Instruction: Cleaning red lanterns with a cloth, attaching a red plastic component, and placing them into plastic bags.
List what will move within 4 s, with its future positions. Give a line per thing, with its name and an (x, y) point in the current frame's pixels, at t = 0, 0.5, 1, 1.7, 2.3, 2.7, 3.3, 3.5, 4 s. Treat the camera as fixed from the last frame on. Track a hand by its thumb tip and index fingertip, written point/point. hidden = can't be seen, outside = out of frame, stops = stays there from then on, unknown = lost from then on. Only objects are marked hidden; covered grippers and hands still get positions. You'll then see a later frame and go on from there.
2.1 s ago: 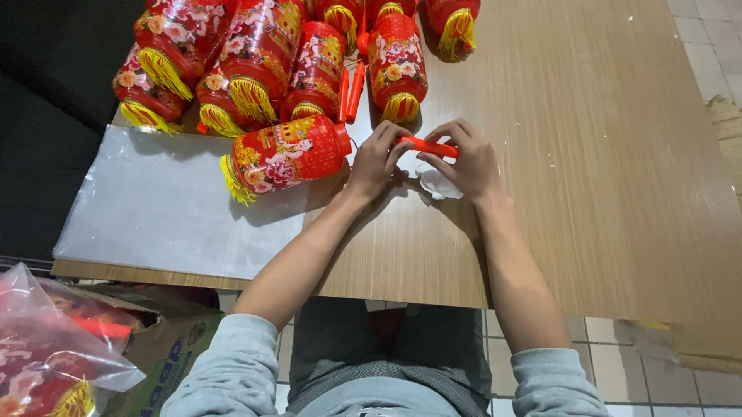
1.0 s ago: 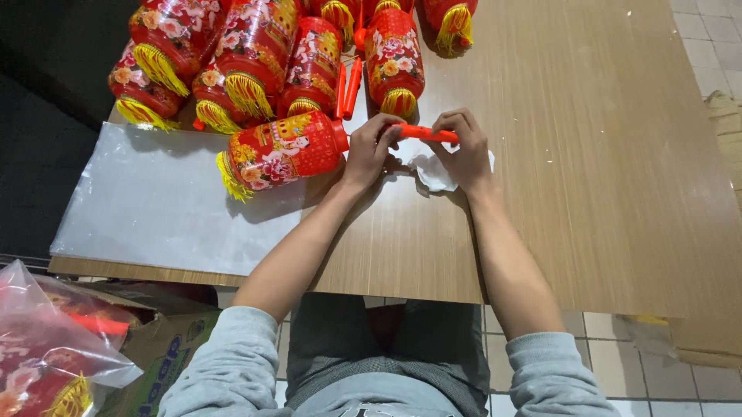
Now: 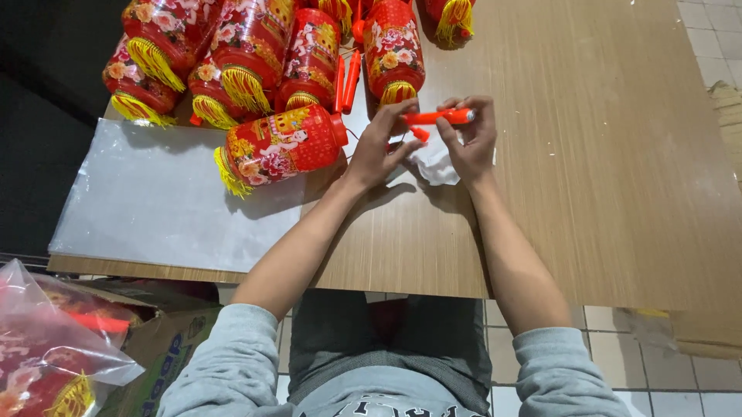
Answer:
red plastic handle tube: (438, 117) (384, 131) (386, 119) (442, 117) (451, 113) (431, 123) (430, 128) stops
small red handle cap on wire: (420, 134) (378, 150) (381, 146) (386, 148) (411, 135) (402, 114) (401, 121) (404, 125) (397, 124)
blue battery: hidden (409, 168) (391, 165) stops
left hand: (427, 140)/(419, 100) (368, 119)/(364, 101) (369, 114)/(371, 98) (428, 148)/(421, 132) (407, 135)/(412, 128) (400, 119)/(414, 107) (405, 122)/(413, 113) (411, 129)/(421, 117) (415, 129)/(414, 117)
right hand: (437, 117)/(458, 106) (399, 157)/(400, 148) (395, 171)/(394, 156) (441, 110)/(433, 97) (445, 111)/(452, 93) (421, 129)/(426, 113) (421, 133)/(423, 119) (428, 126)/(426, 113) (420, 135)/(429, 116)

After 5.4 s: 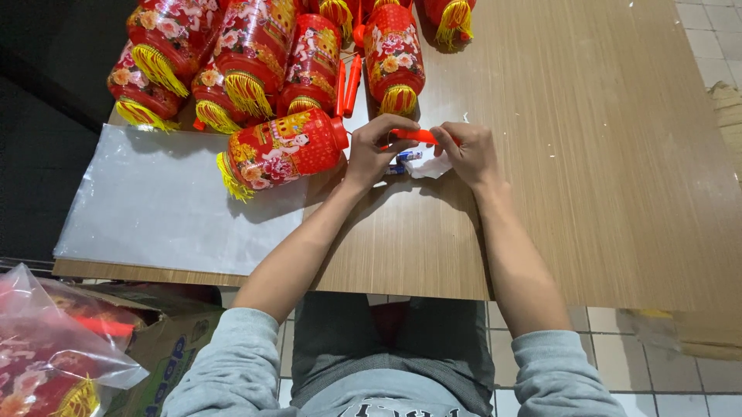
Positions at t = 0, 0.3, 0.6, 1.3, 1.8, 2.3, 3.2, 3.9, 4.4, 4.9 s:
red floral lantern with yellow tassel: (283, 149) (283, 149) (283, 149) (310, 143) (367, 188) (340, 189) (360, 172) (328, 195) (327, 191) (314, 169)
red plastic handle tube: (424, 137) (429, 135) (428, 139) (444, 126) (411, 213) (391, 251) hidden (409, 192) (435, 174) (379, 220)
small red handle cap on wire: (397, 133) (397, 132) (397, 136) (441, 86) hidden hidden hidden hidden hidden hidden
clear plastic bag: (181, 199) (181, 199) (181, 199) (181, 199) (181, 199) (195, 201) (268, 226) (299, 235) (306, 235) (318, 224)
left hand: (420, 138)/(419, 126) (418, 137)/(415, 123) (418, 142)/(417, 129) (326, 177)/(289, 110) (335, 150)/(324, 131) (253, 209)/(258, 207) (289, 205)/(288, 196) (337, 245)/(334, 159) (339, 244)/(325, 159) (332, 205)/(294, 120)
right hand: (431, 129)/(433, 149) (419, 141)/(430, 128) (421, 138)/(424, 139) (452, 135)/(442, 123) (404, 201)/(419, 203) (351, 205)/(375, 172) (341, 222)/(432, 173) (411, 189)/(416, 156) (456, 152)/(462, 120) (450, 205)/(446, 138)

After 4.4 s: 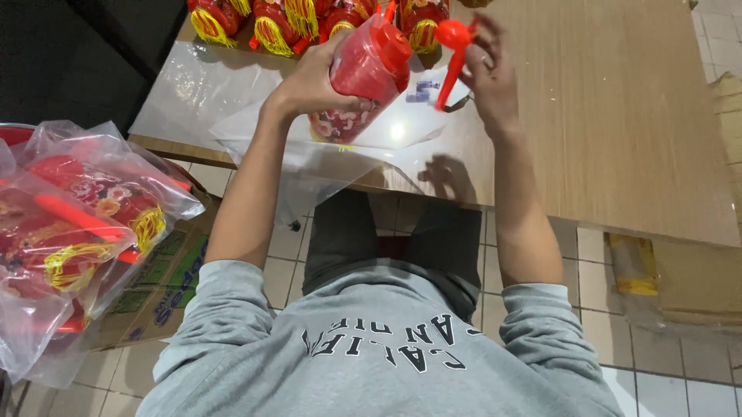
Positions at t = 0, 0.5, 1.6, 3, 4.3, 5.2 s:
red floral lantern with yellow tassel: (362, 79) (355, 55) (432, 59) (426, 103) (422, 100) (423, 97)
red plastic handle tube: (450, 79) (401, 106) (440, 103) (445, 139) (440, 135) (444, 121)
clear plastic bag: (336, 133) (347, 123) (436, 42) (427, 80) (418, 89) (421, 87)
left hand: (369, 110)/(366, 39) (369, 68)/outside (401, 58)/(405, 43) (397, 34)/(398, 37) (393, 28)/(395, 10) outside
right hand: (469, 47)/(475, 16) (460, 62)/(462, 14) outside (469, 36)/(485, 6) (479, 44)/(479, 35) (468, 62)/(477, 45)

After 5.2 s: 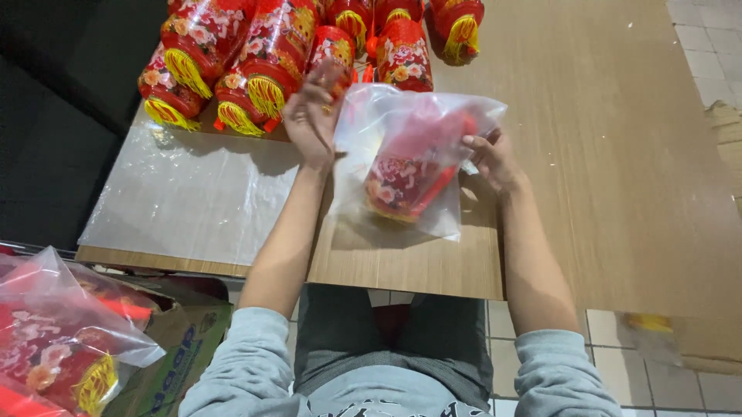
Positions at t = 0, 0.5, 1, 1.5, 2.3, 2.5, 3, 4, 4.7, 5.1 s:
red floral lantern with yellow tassel: (412, 166) (416, 143) (356, 181) (49, 309) (27, 300) (39, 302) outside outside outside outside
red plastic handle tube: (436, 189) (445, 183) (328, 239) outside outside outside outside outside outside outside
clear plastic bag: (408, 156) (420, 140) (331, 174) (60, 311) (40, 308) (49, 311) outside outside outside outside
left hand: (297, 86)/(321, 100) (441, 171)/(408, 118) (304, 227)/(271, 168) outside outside outside outside outside outside outside
right hand: (458, 136)/(465, 113) (573, 134)/(495, 94) (379, 142)/(348, 147) outside/(36, 242) outside/(29, 251) (29, 283)/(9, 208) outside outside outside outside

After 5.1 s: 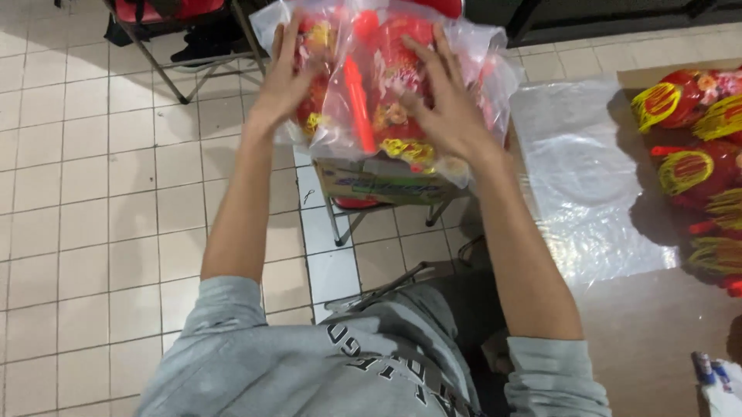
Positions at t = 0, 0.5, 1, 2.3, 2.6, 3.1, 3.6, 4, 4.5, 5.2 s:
red floral lantern with yellow tassel: (401, 81) (399, 93) (414, 127) stops
red plastic handle tube: (359, 107) (354, 117) (362, 128) hidden hidden hidden hidden hidden hidden hidden
white cloth: (725, 392) (725, 392) (725, 392) (725, 392) (725, 392) (725, 392) (725, 392) (725, 392) (725, 392) outside
clear plastic bag: (392, 87) (391, 96) (408, 126) stops
red lantern in clear bag: (311, 70) (302, 72) (328, 98) hidden hidden hidden hidden hidden hidden hidden
left hand: (324, 49)/(295, 8) (312, 40)/outside (353, 59)/(331, 19) outside (602, 303)/(587, 318) unknown
right hand: (390, 90)/(405, 37) (422, 97)/(436, 47) (520, 171)/(526, 146) (710, 305)/outside (732, 316)/outside unknown

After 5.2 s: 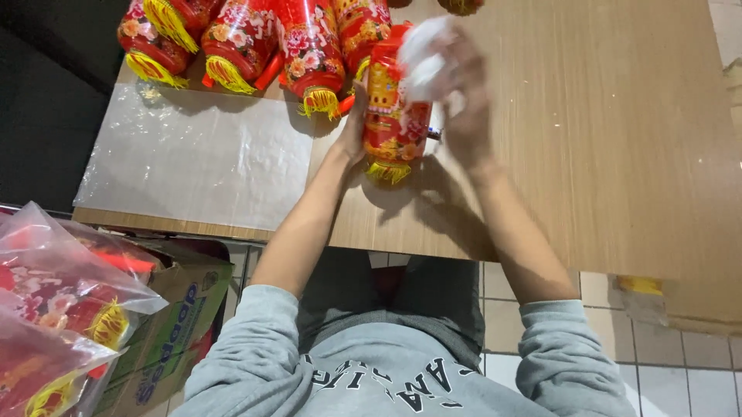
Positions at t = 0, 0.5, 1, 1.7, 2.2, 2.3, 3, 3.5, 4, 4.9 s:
white cloth: (427, 60) (421, 65) (421, 91) (439, 65) (392, 105) (424, 83) (436, 73) (455, 63) (465, 80) (483, 74)
red floral lantern with yellow tassel: (397, 104) (403, 124) (402, 102) (405, 108) (400, 95) (403, 101) (408, 111) (417, 102) stops
left hand: (362, 93)/(399, 74) (383, 87)/(394, 71) (367, 60)/(409, 76) (370, 74)/(414, 81) (353, 62)/(405, 76) (364, 65)/(409, 73) (398, 88)/(405, 77) (403, 104)/(420, 73) (399, 85)/(420, 66) (398, 79)/(416, 63)
right hand: (433, 81)/(441, 44) (415, 104)/(415, 53) (434, 113)/(409, 97) (441, 117)/(433, 81) (410, 131)/(398, 123) (430, 113)/(423, 101) (441, 116)/(436, 74) (468, 103)/(466, 65) (463, 92)/(467, 96) (483, 69)/(499, 67)

